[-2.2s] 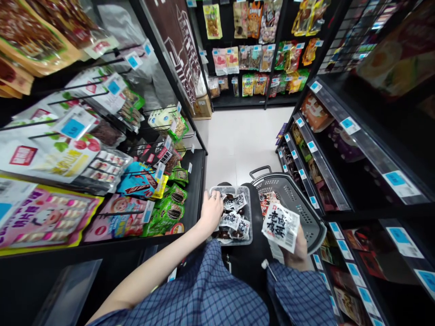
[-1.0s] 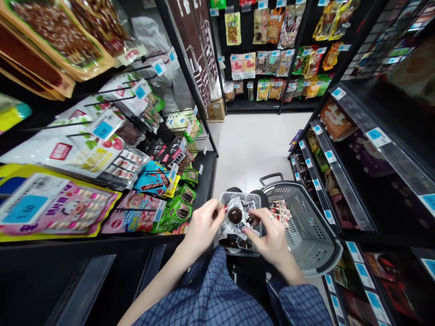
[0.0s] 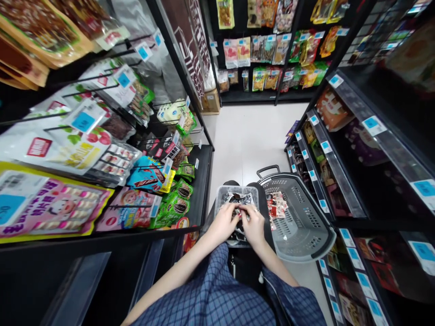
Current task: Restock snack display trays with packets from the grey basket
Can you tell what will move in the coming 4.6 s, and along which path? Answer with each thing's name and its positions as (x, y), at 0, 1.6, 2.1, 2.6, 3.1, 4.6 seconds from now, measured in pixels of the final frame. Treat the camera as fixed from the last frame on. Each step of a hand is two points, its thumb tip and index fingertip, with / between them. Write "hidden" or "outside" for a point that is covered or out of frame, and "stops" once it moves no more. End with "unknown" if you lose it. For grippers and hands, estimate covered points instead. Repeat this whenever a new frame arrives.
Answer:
white braised egg packet: (237, 214) (279, 242) hidden hidden hidden hidden
white braised egg packet: hidden hidden hidden (221, 202) (229, 206) (282, 234)
left hand: (238, 214)/(240, 207) (236, 221)/(242, 211) (239, 214)/(244, 207) (219, 197)/(224, 197) (226, 202)/(231, 206) (221, 223)/(220, 226)
right hand: (245, 211)/(238, 209) (272, 232)/(257, 224) unknown

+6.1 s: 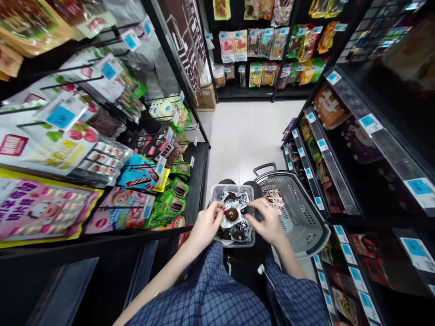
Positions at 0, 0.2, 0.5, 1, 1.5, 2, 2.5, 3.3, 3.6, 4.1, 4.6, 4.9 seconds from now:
white braised egg packet: (232, 215) (231, 216) (229, 218) (272, 228) (285, 235) (275, 226) (270, 222) hidden hidden hidden hidden hidden
white braised egg packet: hidden hidden hidden hidden (244, 226) (244, 227) (237, 225) (227, 248) (245, 244) (281, 236) (285, 230) (293, 204)
left hand: (223, 210)/(225, 209) (224, 211)/(227, 209) (225, 210)/(228, 211) (241, 239)/(244, 230) (241, 243)/(246, 239) (242, 240)/(248, 239) (233, 219)/(238, 220) (226, 234)/(226, 240) (224, 209)/(236, 204) (246, 232)/(248, 223) (249, 235)/(246, 232) (244, 231)/(243, 230)
right hand: (249, 212)/(248, 205) (233, 225)/(228, 211) (234, 225)/(228, 211) (287, 238)/(265, 214) (304, 236)/(275, 219) unknown

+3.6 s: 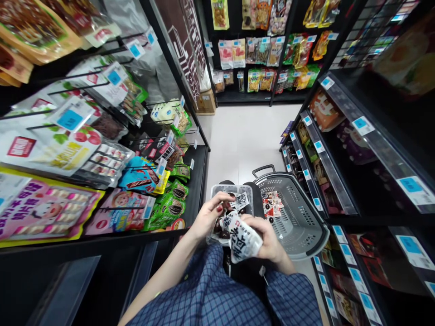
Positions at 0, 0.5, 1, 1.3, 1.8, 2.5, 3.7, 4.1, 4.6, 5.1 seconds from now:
white braised egg packet: (243, 238) (278, 233) (282, 227) (291, 203) (270, 216) hidden hidden hidden hidden hidden
white braised egg packet: hidden hidden hidden hidden (238, 226) (233, 228) hidden (280, 205) hidden hidden
white braised egg packet: hidden hidden hidden hidden hidden hidden hidden hidden (229, 220) (224, 230)
left hand: (223, 206)/(234, 202) (245, 232)/(247, 222) (248, 234)/(245, 232) (243, 230)/(242, 229) (239, 225)/(241, 225) (229, 216)/(222, 220) (234, 224)/(241, 209) (234, 220)/(237, 212) (230, 213)/(228, 217) (222, 216)/(223, 218)
right hand: (249, 257)/(237, 233) (291, 232)/(264, 215) (296, 229)/(273, 209) (290, 205)/(288, 201) (272, 210)/(272, 213) (233, 241)/(232, 219) unknown

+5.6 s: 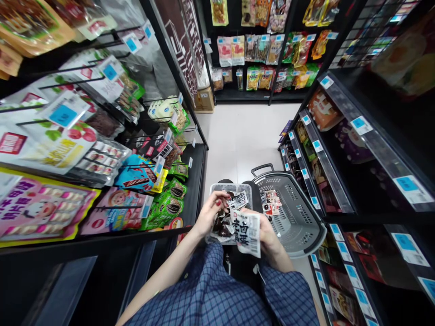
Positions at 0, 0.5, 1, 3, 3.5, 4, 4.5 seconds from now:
white braised egg packet: (246, 232) (291, 245) (316, 229) hidden hidden hidden hidden
white braised egg packet: hidden hidden hidden (303, 244) (287, 201) hidden hidden
left hand: (222, 200)/(229, 198) (238, 228)/(244, 216) (233, 222)/(234, 223) (235, 232)/(237, 228) (234, 227)/(234, 226) (227, 213)/(229, 215) (233, 215)/(235, 216)
right hand: (254, 234)/(240, 225) (285, 221)/(280, 237) (320, 225)/(295, 212) (298, 219)/(290, 230) (288, 201)/(288, 200) (272, 204)/(270, 203) (237, 222)/(236, 205)

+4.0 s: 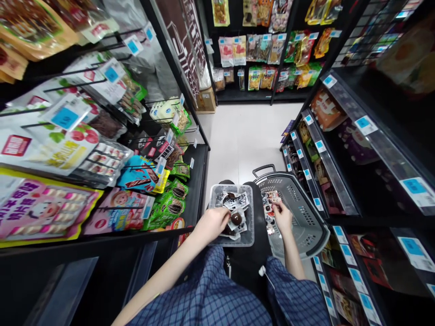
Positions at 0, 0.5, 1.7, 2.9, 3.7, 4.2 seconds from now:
white braised egg packet: (236, 219) (236, 218) (304, 245) hidden hidden hidden
white braised egg packet: hidden hidden hidden (242, 234) (298, 241) (310, 231)
left hand: (228, 215)/(230, 216) (233, 217)/(235, 218) (227, 226)/(224, 230) (232, 219)/(234, 226) (228, 218)/(230, 210) (228, 207)/(227, 210)
right hand: (274, 205)/(272, 205) (237, 224)/(236, 207) (314, 234)/(284, 233) (245, 237)/(239, 225) (290, 221)/(284, 228) (310, 219)/(301, 218)

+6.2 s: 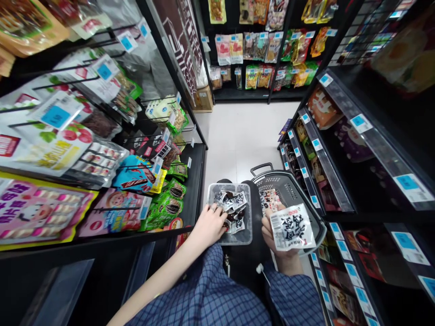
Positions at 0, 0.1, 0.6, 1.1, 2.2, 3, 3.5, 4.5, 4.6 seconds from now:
white braised egg packet: (292, 228) (297, 229) (286, 201) hidden hidden hidden hidden hidden hidden
white braised egg packet: hidden hidden hidden (226, 217) hidden (271, 201) hidden hidden hidden
white braised egg packet: hidden hidden hidden hidden hidden hidden (238, 211) (282, 231) hidden
left hand: (227, 226)/(225, 218) (225, 226)/(224, 218) (221, 217)/(224, 217) (219, 209)/(219, 202) (226, 226)/(230, 225) (228, 222)/(229, 223) (228, 205)/(223, 217) (222, 212)/(221, 207) (218, 215)/(219, 209)
right hand: (291, 212)/(273, 219) (293, 211)/(278, 219) (285, 204)/(288, 202) (250, 213)/(249, 207) unknown

